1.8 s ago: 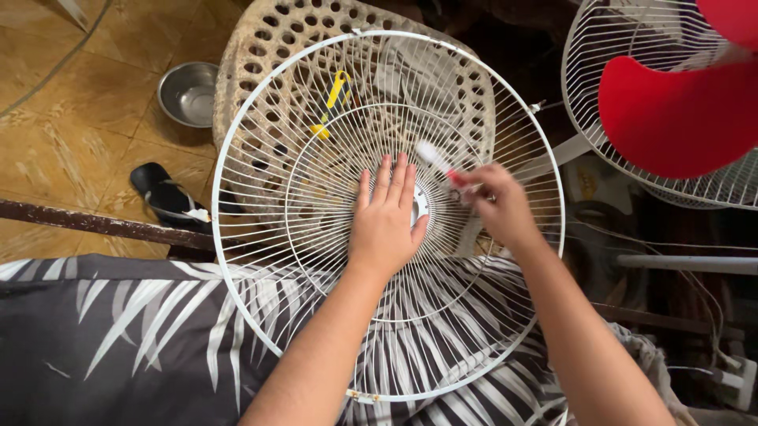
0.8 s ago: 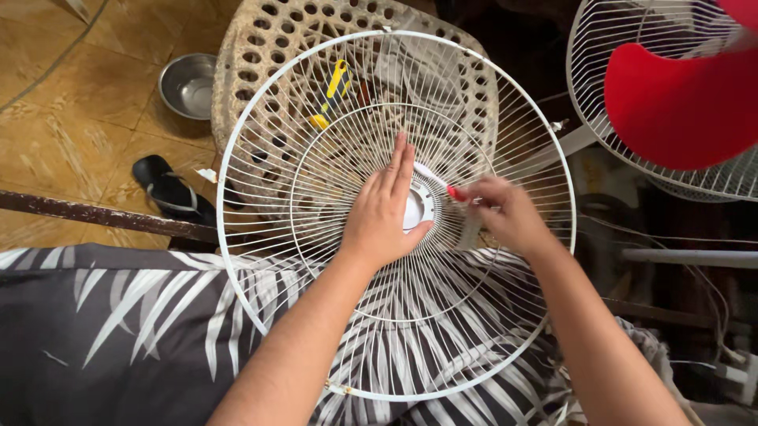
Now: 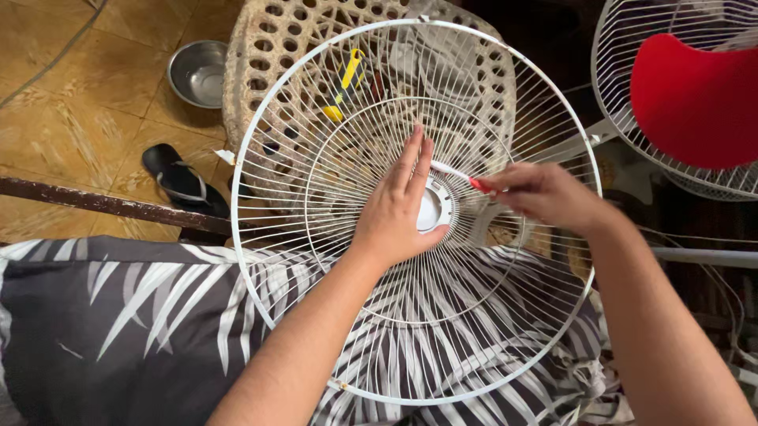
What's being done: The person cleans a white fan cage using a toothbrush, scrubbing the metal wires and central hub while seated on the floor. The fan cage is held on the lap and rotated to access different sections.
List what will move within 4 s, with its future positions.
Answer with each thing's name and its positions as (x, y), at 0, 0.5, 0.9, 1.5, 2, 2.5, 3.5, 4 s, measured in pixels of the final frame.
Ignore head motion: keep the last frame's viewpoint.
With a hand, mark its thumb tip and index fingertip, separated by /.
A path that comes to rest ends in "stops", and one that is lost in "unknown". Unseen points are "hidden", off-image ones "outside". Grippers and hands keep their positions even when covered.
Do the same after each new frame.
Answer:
white wire fan cage: (416, 211) (416, 209) (417, 207) (419, 208) (413, 215) (394, 224) (374, 204) (371, 204)
red and white toothbrush: (473, 181) (475, 182) (469, 184) (484, 172) (470, 197) (459, 218) (447, 236) (489, 216)
left hand: (448, 227)/(425, 136) (449, 227)/(425, 136) (449, 226)/(425, 135) (451, 229)/(428, 139) (453, 232)/(423, 143) (423, 258)/(434, 186) (426, 239)/(407, 163) (427, 235)/(406, 164)
right hand: (501, 203)/(483, 188) (502, 201)/(485, 184) (488, 203)/(475, 184) (505, 190)/(490, 173) (489, 215)/(481, 205) (469, 238)/(462, 220) (458, 262)/(459, 248) (482, 241)/(485, 227)

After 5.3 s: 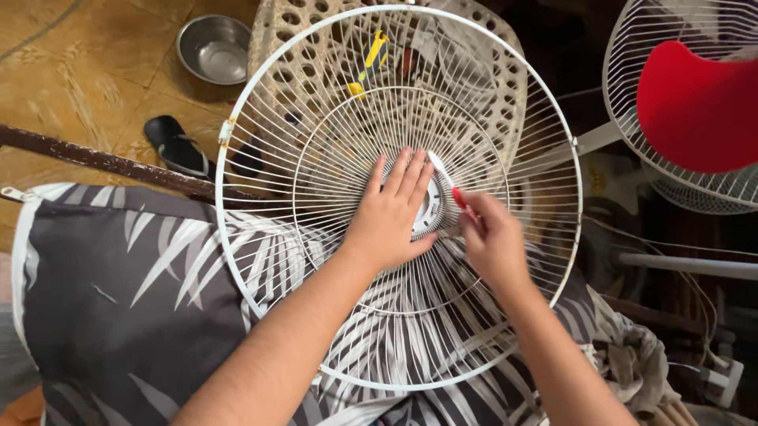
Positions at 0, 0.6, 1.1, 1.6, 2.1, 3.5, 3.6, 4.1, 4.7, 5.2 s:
white wire fan cage: (399, 199) (401, 200) (400, 203) (400, 205) (405, 207) (400, 214) (400, 212) (403, 214) (406, 221) (411, 217)
red and white toothbrush: (455, 192) (466, 209) (498, 181) (496, 157) (461, 180) (471, 220) (472, 214) (483, 196) (486, 152) (465, 189)
left hand: (435, 236)/(426, 161) (436, 240)/(425, 158) (436, 240)/(423, 163) (436, 240)/(424, 165) (438, 243)/(425, 165) (425, 263)/(429, 155) (424, 262)/(427, 154) (434, 258)/(429, 153) (427, 260)/(443, 168) (426, 261)/(445, 167)
right hand: (472, 203)/(469, 188) (477, 226)/(475, 218) (501, 200)/(499, 187) (501, 182)/(498, 171) (474, 187)/(476, 190) (476, 239)/(472, 228) (482, 235)/(477, 226) (494, 219)/(488, 210) (498, 173)/(490, 166) (479, 200)/(469, 188)

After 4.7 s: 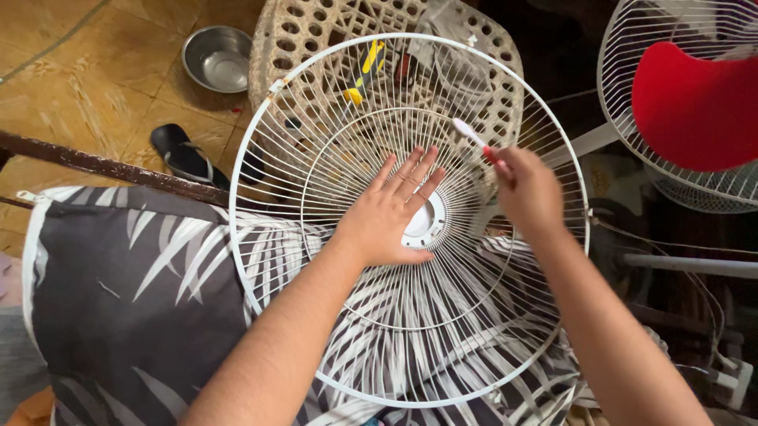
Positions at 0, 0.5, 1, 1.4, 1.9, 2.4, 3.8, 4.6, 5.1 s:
white wire fan cage: (410, 220) (414, 217) (425, 216) (435, 223) (436, 221) (428, 232) (418, 232) (420, 237) (420, 228)
red and white toothbrush: (488, 151) (468, 188) (464, 203) (472, 213) (475, 208) (473, 213) (486, 220) (488, 211) (483, 230)
left hand: (432, 259)/(444, 167) (431, 259)/(447, 166) (435, 255)/(449, 161) (431, 260)/(447, 163) (431, 259)/(445, 163) (426, 262)/(443, 166) (419, 245)/(439, 183) (416, 270)/(438, 201) (434, 256)/(428, 176)
right hand: (500, 172)/(492, 165) (481, 198)/(471, 187) (472, 222)/(470, 209) (482, 230)/(478, 213) (483, 226)/(476, 210) (479, 231)/(477, 214) (489, 234)/(493, 225) (492, 225)/(493, 214) (479, 248)/(482, 238)

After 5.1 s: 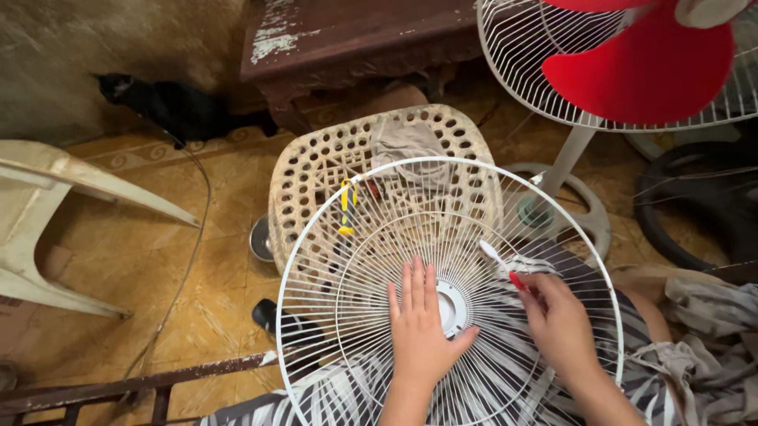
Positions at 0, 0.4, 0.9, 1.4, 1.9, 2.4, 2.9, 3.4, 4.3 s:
red and white toothbrush: (513, 277) (510, 278) (515, 269) (496, 278) (506, 260) (504, 244) (490, 286) (485, 273) (489, 285)
left hand: (477, 330)/(424, 264) (473, 329)/(422, 264) (474, 328)/(421, 264) (474, 332)/(423, 265) (475, 331)/(424, 265) (477, 335)/(431, 263) (475, 340)/(432, 262) (474, 349)/(435, 267) (463, 359)/(445, 271)
right hand: (519, 298)/(517, 284) (521, 300)/(518, 290) (525, 288)/(522, 275) (508, 294)/(501, 280) (525, 282)/(515, 267) (518, 273)/(503, 254) (518, 299)/(493, 276) (509, 288)/(488, 271) (511, 296)/(498, 285)

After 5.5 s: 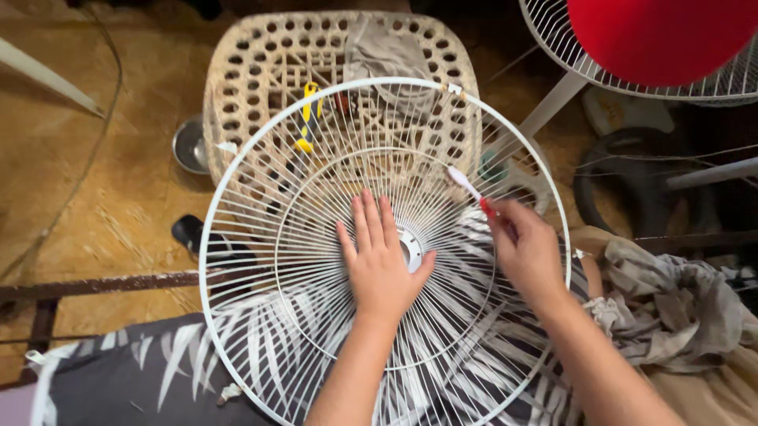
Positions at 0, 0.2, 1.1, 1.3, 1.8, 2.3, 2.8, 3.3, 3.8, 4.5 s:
red and white toothbrush: (483, 202) (449, 233) (449, 236) (439, 228) (443, 230) (472, 195) (466, 173) (430, 207) (498, 207) (443, 209)
right hand: (488, 229)/(486, 216) (467, 241)/(456, 222) (465, 250)/(456, 235) (454, 246)/(448, 232) (456, 246)/(450, 230) (484, 211)/(479, 194) (480, 194)/(471, 180) (445, 211)/(434, 204) (506, 220)/(502, 203) (461, 219)/(450, 210)

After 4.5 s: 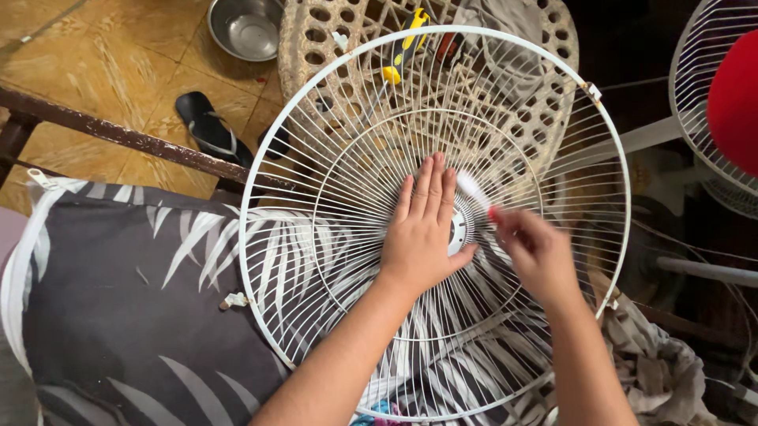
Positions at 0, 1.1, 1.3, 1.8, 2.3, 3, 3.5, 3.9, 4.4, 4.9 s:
white wire fan cage: (432, 224) (440, 220) (441, 222) (442, 220) (441, 224) (434, 218) (416, 213) (418, 210) (418, 216) (418, 219)
red and white toothbrush: (491, 211) (509, 212) (497, 224) (490, 219) (511, 183) (496, 207) (495, 245) (536, 232) (484, 243) (533, 212)
left hand: (475, 243)/(445, 167) (480, 246)/(447, 170) (478, 247)/(449, 170) (477, 248)/(448, 169) (481, 249)/(448, 173) (472, 248)/(454, 163) (427, 265)/(483, 189) (470, 239)/(440, 162) (467, 241)/(438, 165) (467, 242)/(436, 167)
right hand: (505, 227)/(498, 214) (512, 234)/(503, 219) (506, 239)/(500, 223) (502, 235)/(494, 218) (525, 195)/(516, 184) (510, 225)/(503, 210) (503, 265)/(500, 251) (522, 252)/(526, 237) (501, 254)/(498, 240) (516, 242)/(515, 224)

